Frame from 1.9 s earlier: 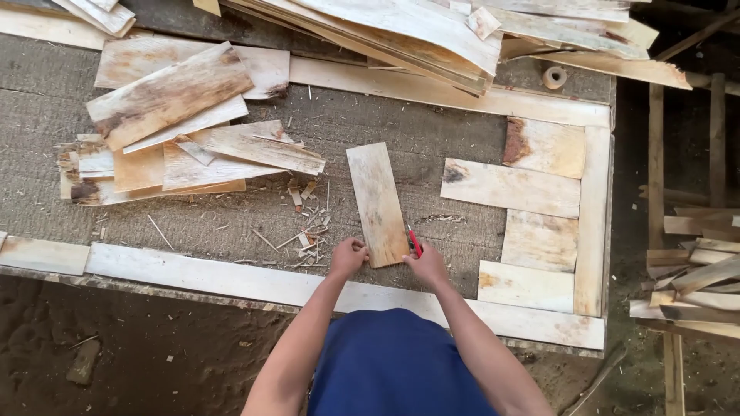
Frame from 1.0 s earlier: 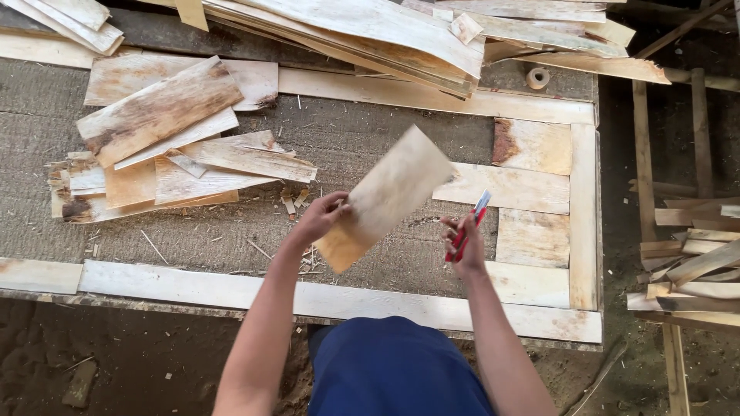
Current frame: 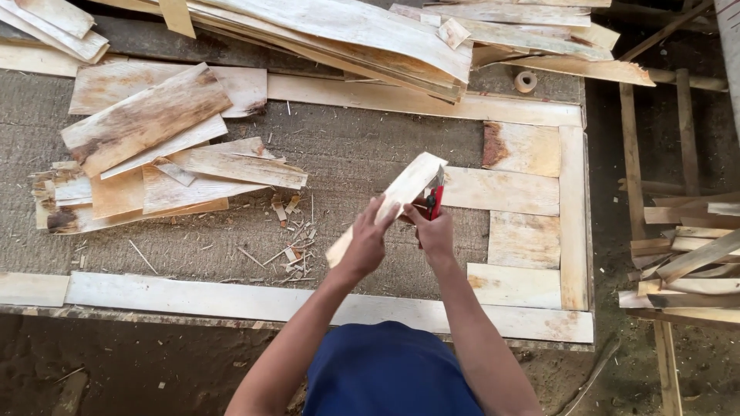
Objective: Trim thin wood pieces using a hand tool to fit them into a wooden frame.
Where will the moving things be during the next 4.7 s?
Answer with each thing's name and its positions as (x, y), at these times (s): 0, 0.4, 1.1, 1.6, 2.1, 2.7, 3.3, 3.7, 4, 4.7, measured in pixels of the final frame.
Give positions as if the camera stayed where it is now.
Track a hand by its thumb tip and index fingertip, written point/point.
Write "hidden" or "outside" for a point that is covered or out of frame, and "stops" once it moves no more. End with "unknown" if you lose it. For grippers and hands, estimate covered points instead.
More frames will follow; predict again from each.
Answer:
pale rectangular wood veneer piece: (393, 203) (388, 222) (379, 227) (368, 228) (362, 228) stops
red utility knife: (435, 201) (435, 210) (417, 223) (405, 219) (414, 213) (376, 181) (370, 185) (377, 202) (378, 207) (383, 214)
left hand: (378, 236)/(399, 206) (382, 206)/(370, 189) (359, 209)/(362, 204) (367, 232)/(363, 205) (372, 229)/(370, 197) (370, 226)/(365, 193) (368, 227)/(365, 194) (370, 221)/(366, 192) stops
right hand: (405, 208)/(413, 205) (414, 206)/(417, 207) (401, 219)/(403, 222) (386, 220)/(389, 221) (407, 203)/(406, 208) (365, 185)/(375, 194) (359, 190)/(370, 196) (369, 210)/(378, 215) (366, 215)/(378, 221) (375, 223)/(385, 226)

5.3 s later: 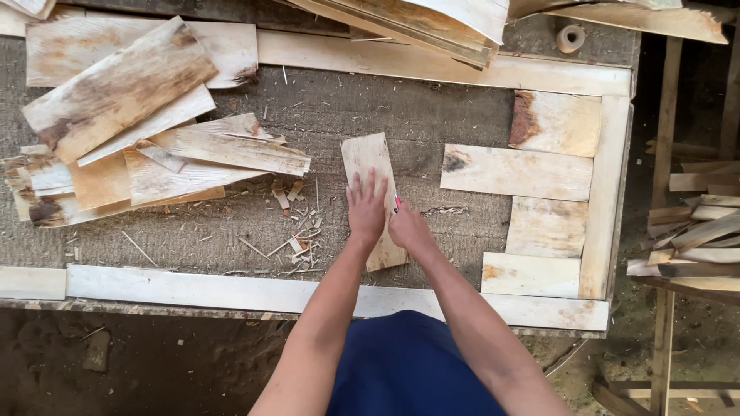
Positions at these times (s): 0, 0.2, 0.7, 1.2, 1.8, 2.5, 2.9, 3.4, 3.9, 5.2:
pale rectangular wood veneer piece: (376, 202) (375, 201) (375, 202) (379, 204) (382, 208) (386, 219) (378, 220) (370, 212) (368, 216) (369, 209)
red utility knife: (398, 206) (400, 205) (407, 233) (436, 260) (432, 254) (446, 226) (439, 226) (432, 218) (391, 164) (381, 152)
left hand: (384, 212)/(386, 179) (385, 212)/(386, 178) (387, 213)/(387, 179) (400, 242)/(392, 206) (389, 275)/(406, 250) (371, 161)/(352, 142) (375, 190)/(363, 162) (375, 200)/(371, 167) (372, 203)/(369, 170) (367, 193)/(370, 167)
right hand: (392, 214)/(401, 216) (393, 213)/(402, 215) (400, 243)/(409, 246) (423, 259)/(426, 262) (417, 265)/(421, 253) (416, 239)/(426, 224) (429, 213)/(427, 218) (421, 208)/(422, 210) (383, 170)/(391, 180) (368, 165)/(382, 168)

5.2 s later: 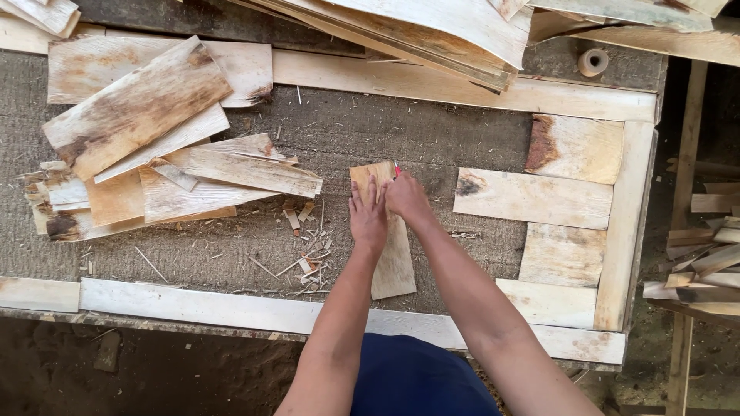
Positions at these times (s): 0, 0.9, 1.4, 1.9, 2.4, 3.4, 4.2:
red utility knife: (397, 174) (401, 190) (406, 196) (403, 177) (402, 184) (412, 221) (404, 185)
right hand: (384, 188)/(397, 190) (390, 203)/(402, 205) (397, 205)/(409, 206) (396, 184)/(407, 187) (390, 200)/(401, 202) (402, 224)/(412, 225) (400, 191)/(407, 195)

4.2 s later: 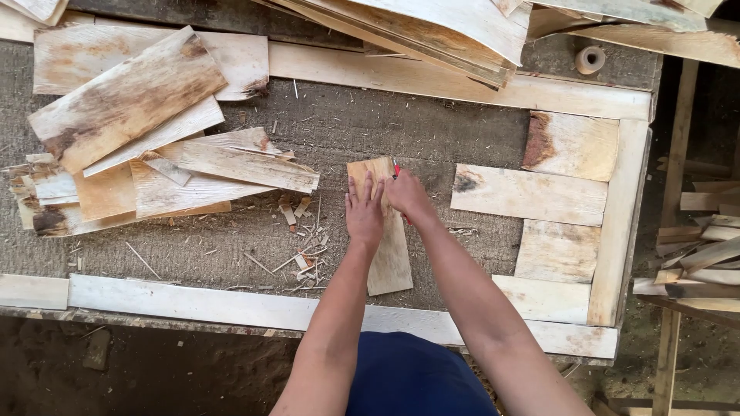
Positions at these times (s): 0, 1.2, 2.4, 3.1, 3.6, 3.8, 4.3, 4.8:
red utility knife: (397, 176) (406, 223) (399, 194) (407, 190) (397, 191) (399, 198) (401, 215) (404, 209)
right hand: (392, 181)/(400, 186) (397, 223)/(406, 223) (385, 203)/(395, 204) (392, 198)/(403, 203) (387, 200)/(397, 203) (385, 210)/(396, 212) (395, 212)/(402, 216) (391, 213)/(400, 213)

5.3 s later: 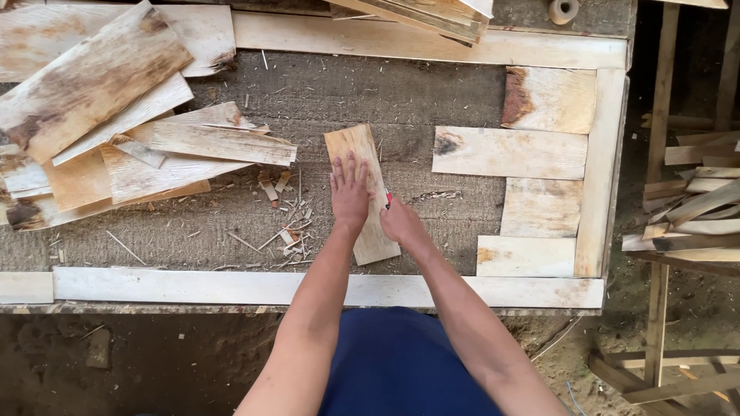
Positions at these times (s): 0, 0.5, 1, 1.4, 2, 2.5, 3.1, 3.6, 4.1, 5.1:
pale rectangular wood veneer piece: (363, 194) (360, 193) (364, 194) (364, 192) (366, 194) (366, 197) (387, 207) (449, 202) (437, 181) (420, 195)
red utility knife: (390, 201) (395, 228) (403, 250) (407, 261) (442, 279) (469, 281) (447, 254) (463, 228) (447, 237) (440, 240)
left hand: (371, 197)/(364, 163) (372, 197)/(364, 162) (374, 195)/(365, 161) (374, 194)/(365, 161) (386, 199)/(352, 172) (391, 219)/(358, 182) (367, 221)/(363, 192) (363, 227)/(407, 207) (404, 231)/(414, 218) (422, 242)/(430, 236)
right hand: (381, 208)/(392, 210) (389, 238)/(398, 238) (397, 260)/(405, 257) (402, 269)/(410, 269) (428, 281)/(433, 283) (458, 279)/(461, 285) (428, 257)/(432, 252) (445, 216)/(455, 212) (453, 227)/(432, 234) (425, 235)/(432, 247)

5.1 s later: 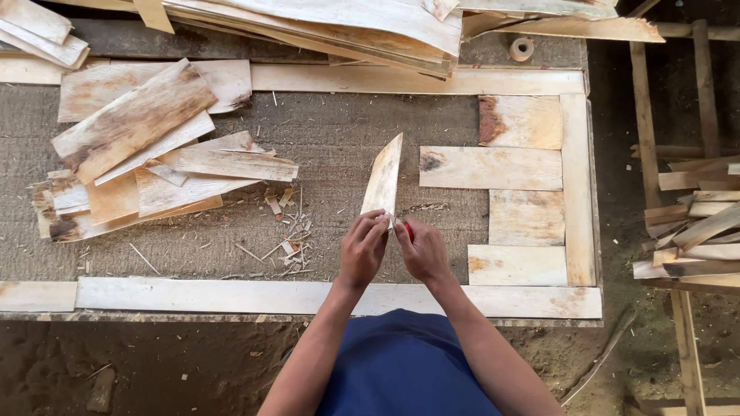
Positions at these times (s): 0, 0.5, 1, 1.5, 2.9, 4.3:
red utility knife: (408, 231) (407, 217) (417, 223) (410, 214) (411, 181) (413, 172)
left hand: (388, 225)/(393, 218) (393, 226)/(399, 219) (401, 238)/(405, 234) (392, 242)/(401, 217) (390, 232)/(399, 209) (396, 231)/(403, 208)
right hand: (394, 225)/(403, 240) (402, 216)/(411, 236) (420, 206)/(413, 235) (406, 207)/(412, 230) (404, 172)/(414, 199) (405, 165)/(412, 187)

